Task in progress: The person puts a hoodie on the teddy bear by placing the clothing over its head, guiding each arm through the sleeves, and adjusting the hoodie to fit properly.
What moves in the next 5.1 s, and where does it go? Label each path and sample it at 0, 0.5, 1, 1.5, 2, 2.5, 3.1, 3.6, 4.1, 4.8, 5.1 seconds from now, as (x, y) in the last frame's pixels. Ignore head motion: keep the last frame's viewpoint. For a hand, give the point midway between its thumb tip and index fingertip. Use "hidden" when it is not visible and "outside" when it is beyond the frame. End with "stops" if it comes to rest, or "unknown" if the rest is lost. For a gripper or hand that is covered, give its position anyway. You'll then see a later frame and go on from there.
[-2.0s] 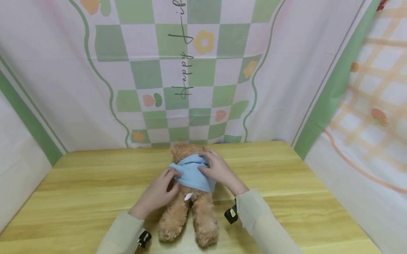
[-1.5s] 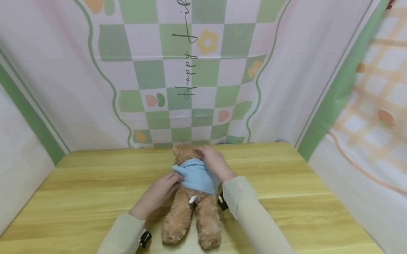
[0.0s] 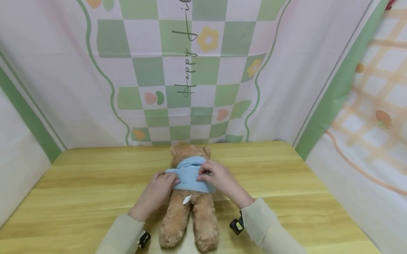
left hand: (186, 182) (189, 187) (191, 190) (186, 182) (184, 176) (184, 187) (184, 182) (190, 190) (197, 186) stops
right hand: (205, 178) (203, 176) (201, 176) (202, 176) (202, 174) (204, 182) (206, 185) (206, 191) (205, 169) (203, 151) (206, 163)

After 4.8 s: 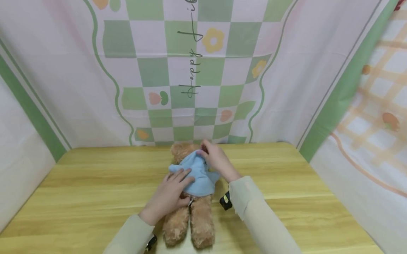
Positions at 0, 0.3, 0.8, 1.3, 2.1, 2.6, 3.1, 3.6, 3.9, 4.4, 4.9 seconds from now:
brown teddy bear: (190, 195) (192, 196) (191, 195) (190, 194) (189, 192) (187, 190) (196, 189) (203, 187) (201, 190) (195, 189) (193, 186)
light blue toy hoodie: (195, 175) (196, 177) (194, 176) (193, 175) (192, 172) (191, 168) (194, 165) (195, 166) (189, 169) (190, 163) (188, 164)
left hand: (201, 188) (203, 188) (200, 186) (201, 184) (199, 178) (197, 174) (200, 175) (199, 180) (193, 184) (198, 172) (188, 172)
right hand: (206, 151) (209, 164) (205, 160) (209, 169) (213, 180) (213, 173) (216, 168) (212, 166) (204, 169) (203, 177) (215, 180)

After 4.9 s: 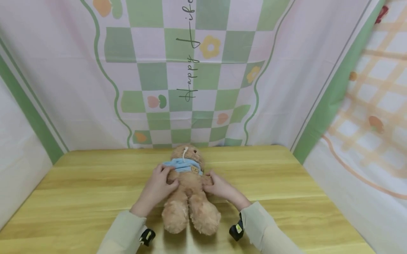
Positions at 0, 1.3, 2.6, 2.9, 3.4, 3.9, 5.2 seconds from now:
light blue toy hoodie: (185, 166) (188, 169) (188, 175) (185, 168) (187, 171) stops
left hand: (185, 173) (188, 183) (189, 182) (188, 179) (187, 183) (193, 179) (206, 177)
right hand: (212, 181) (215, 173) (214, 182) (211, 171) (211, 172) (211, 173) (212, 177)

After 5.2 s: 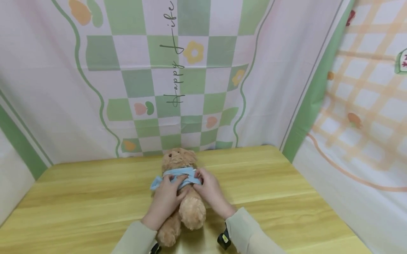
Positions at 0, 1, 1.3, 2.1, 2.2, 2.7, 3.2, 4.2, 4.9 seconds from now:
left hand: (197, 182) (198, 181) (197, 181) (198, 185) (198, 185) (193, 186) (200, 190) (202, 184) (199, 186)
right hand: (203, 181) (202, 182) (213, 175) (211, 177) (212, 177) (208, 181) (209, 182) (210, 176) (208, 183)

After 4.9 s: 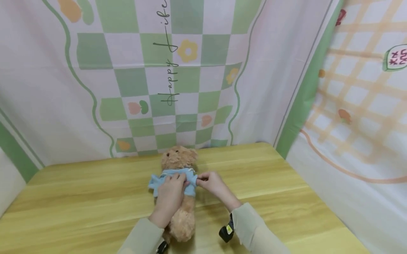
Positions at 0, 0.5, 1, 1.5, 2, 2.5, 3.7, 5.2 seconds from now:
light blue toy hoodie: (176, 181) (178, 182) (177, 181) (176, 182) (179, 183) (180, 180) (181, 179) (187, 180)
left hand: (195, 184) (196, 184) (192, 185) (195, 187) (195, 190) (193, 183) (192, 173) (192, 176)
right hand: (204, 181) (207, 180) (205, 175) (201, 177) (209, 177) (207, 174) (208, 172) (213, 166)

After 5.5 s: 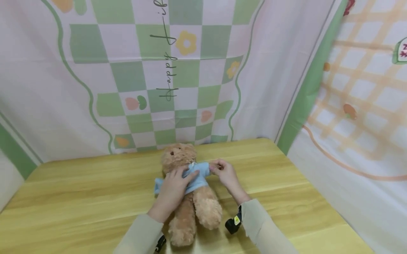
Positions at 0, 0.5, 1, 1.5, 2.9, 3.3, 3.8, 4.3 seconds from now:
brown teddy bear: (186, 192) (191, 190) (191, 190) (191, 189) (194, 189) (195, 189) (193, 190) (191, 190)
right hand: (218, 166) (228, 170) (206, 166) (196, 174) (193, 186) (194, 186) (191, 187) (190, 188)

